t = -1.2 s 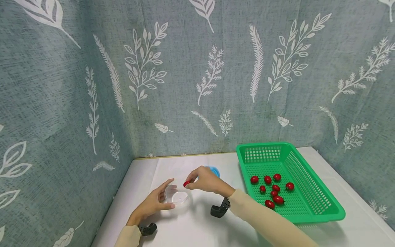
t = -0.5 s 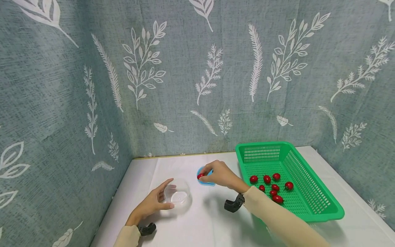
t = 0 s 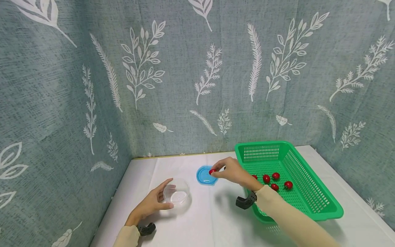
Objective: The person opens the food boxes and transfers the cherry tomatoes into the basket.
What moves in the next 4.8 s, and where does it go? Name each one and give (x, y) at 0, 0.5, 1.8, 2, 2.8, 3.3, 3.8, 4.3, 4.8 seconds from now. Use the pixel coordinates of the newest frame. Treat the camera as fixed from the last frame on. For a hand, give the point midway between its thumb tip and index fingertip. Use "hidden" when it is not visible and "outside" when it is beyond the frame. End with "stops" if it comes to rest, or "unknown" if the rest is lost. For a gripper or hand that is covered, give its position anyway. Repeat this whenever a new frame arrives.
red cherry tomato: (212, 172) (226, 168) (258, 168) (260, 168) (268, 172) (265, 189) stops
right hand: (206, 173) (220, 169) (251, 168) (253, 169) (262, 172) (263, 173) (254, 168) (239, 164) (222, 168)

